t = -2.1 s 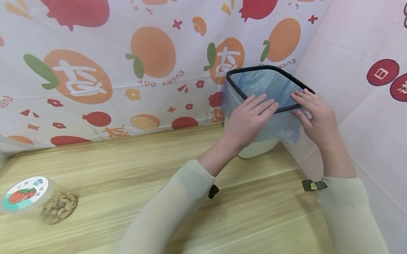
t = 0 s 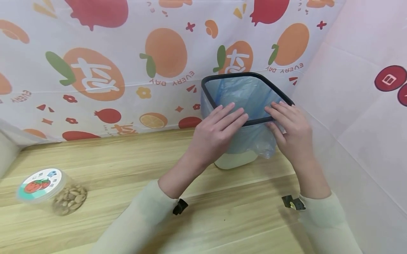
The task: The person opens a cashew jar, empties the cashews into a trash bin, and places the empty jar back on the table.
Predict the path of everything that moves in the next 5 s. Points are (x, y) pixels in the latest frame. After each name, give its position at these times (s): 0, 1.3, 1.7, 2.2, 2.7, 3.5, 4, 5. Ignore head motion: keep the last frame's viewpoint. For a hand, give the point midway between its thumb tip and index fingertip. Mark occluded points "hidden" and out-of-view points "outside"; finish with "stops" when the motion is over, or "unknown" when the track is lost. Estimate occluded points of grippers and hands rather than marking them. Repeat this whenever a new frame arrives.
trash bin with blue liner: (244, 115) (226, 117) (220, 118) (211, 119) (205, 120) (194, 121) (190, 121) (180, 121)
left hand: (231, 120) (209, 124) (202, 126) (190, 126) (181, 128) (167, 128) (158, 127) (143, 127)
right hand: (256, 114) (235, 117) (228, 117) (218, 119) (209, 120) (197, 121) (190, 122) (177, 122)

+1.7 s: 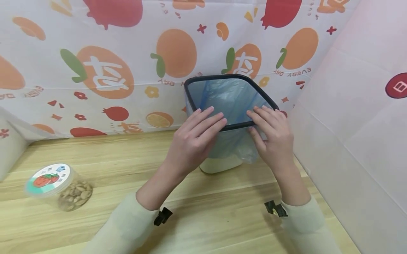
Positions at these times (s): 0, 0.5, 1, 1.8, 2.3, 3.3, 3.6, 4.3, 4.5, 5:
trash bin with blue liner: (229, 119) (221, 120) (214, 120) (203, 121) (199, 121) (190, 121) (187, 120) (180, 118) stops
left hand: (211, 126) (200, 126) (191, 128) (177, 127) (168, 126) (154, 125) (150, 124) (141, 122) (140, 121) (140, 118)
right hand: (237, 119) (227, 120) (218, 121) (206, 121) (199, 122) (187, 122) (183, 122) (175, 120) (173, 119) (173, 115)

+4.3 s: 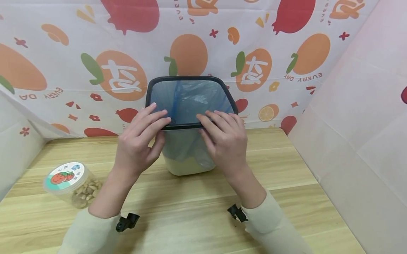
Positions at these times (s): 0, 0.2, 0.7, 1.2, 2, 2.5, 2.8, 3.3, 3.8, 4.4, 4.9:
clear plastic cashew jar: (81, 187) (81, 187) (81, 187) (81, 187) (81, 187) (81, 187) (81, 187) (81, 187) (81, 187) (71, 184) (74, 181)
left hand: (155, 123) (154, 122) (154, 119) (152, 121) (104, 144) (82, 144) (75, 149) (69, 155) (67, 164) (69, 173) (71, 172)
right hand: (187, 122) (186, 121) (185, 118) (183, 122) (132, 179) (104, 183) (93, 180) (82, 183) (71, 183) (66, 186) (66, 186)

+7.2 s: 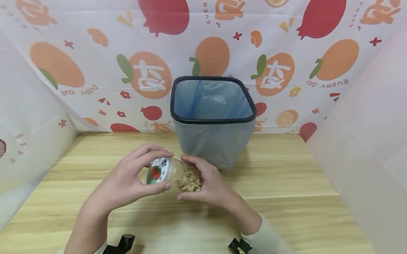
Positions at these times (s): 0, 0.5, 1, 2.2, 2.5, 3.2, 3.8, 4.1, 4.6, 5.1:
clear plastic cashew jar: (178, 176) (187, 176) (192, 175) (199, 182) (201, 182) (195, 180) (192, 181) (188, 178) (193, 176) (193, 182)
jar lid with printed label: (159, 172) (166, 173) (171, 173) (178, 179) (181, 179) (176, 176) (173, 177) (169, 172) (173, 169) (171, 177)
left hand: (159, 174) (166, 175) (171, 175) (186, 179) (188, 180) (180, 170) (176, 169) (171, 162) (176, 166) (177, 173)
right hand: (168, 178) (176, 178) (182, 177) (189, 184) (190, 183) (181, 181) (175, 180) (173, 178) (177, 178) (178, 183)

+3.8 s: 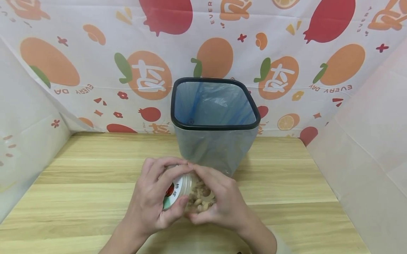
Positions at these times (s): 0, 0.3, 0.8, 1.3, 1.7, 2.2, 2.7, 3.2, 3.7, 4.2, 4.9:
jar lid with printed label: (174, 190) (170, 184) (174, 181) (172, 189) (172, 183) (177, 192) (174, 186) (175, 191) (175, 191) (174, 185) (174, 193)
left hand: (178, 181) (172, 172) (177, 176) (178, 185) (177, 176) (181, 191) (180, 181) (181, 190) (181, 190) (182, 182) (183, 192)
right hand: (176, 189) (173, 188) (177, 187) (178, 193) (176, 188) (180, 196) (179, 190) (179, 195) (179, 197) (179, 191) (179, 198)

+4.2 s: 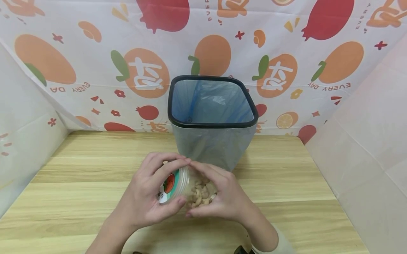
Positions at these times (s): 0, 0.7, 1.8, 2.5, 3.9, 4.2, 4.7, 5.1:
jar lid with printed label: (170, 183) (170, 191) (168, 194) (168, 189) (168, 184) (168, 181) (170, 190) (169, 186)
left hand: (178, 181) (179, 190) (176, 193) (175, 184) (175, 180) (174, 177) (181, 197) (180, 188)
right hand: (176, 189) (175, 197) (177, 198) (176, 191) (177, 189) (176, 188) (176, 195) (176, 192)

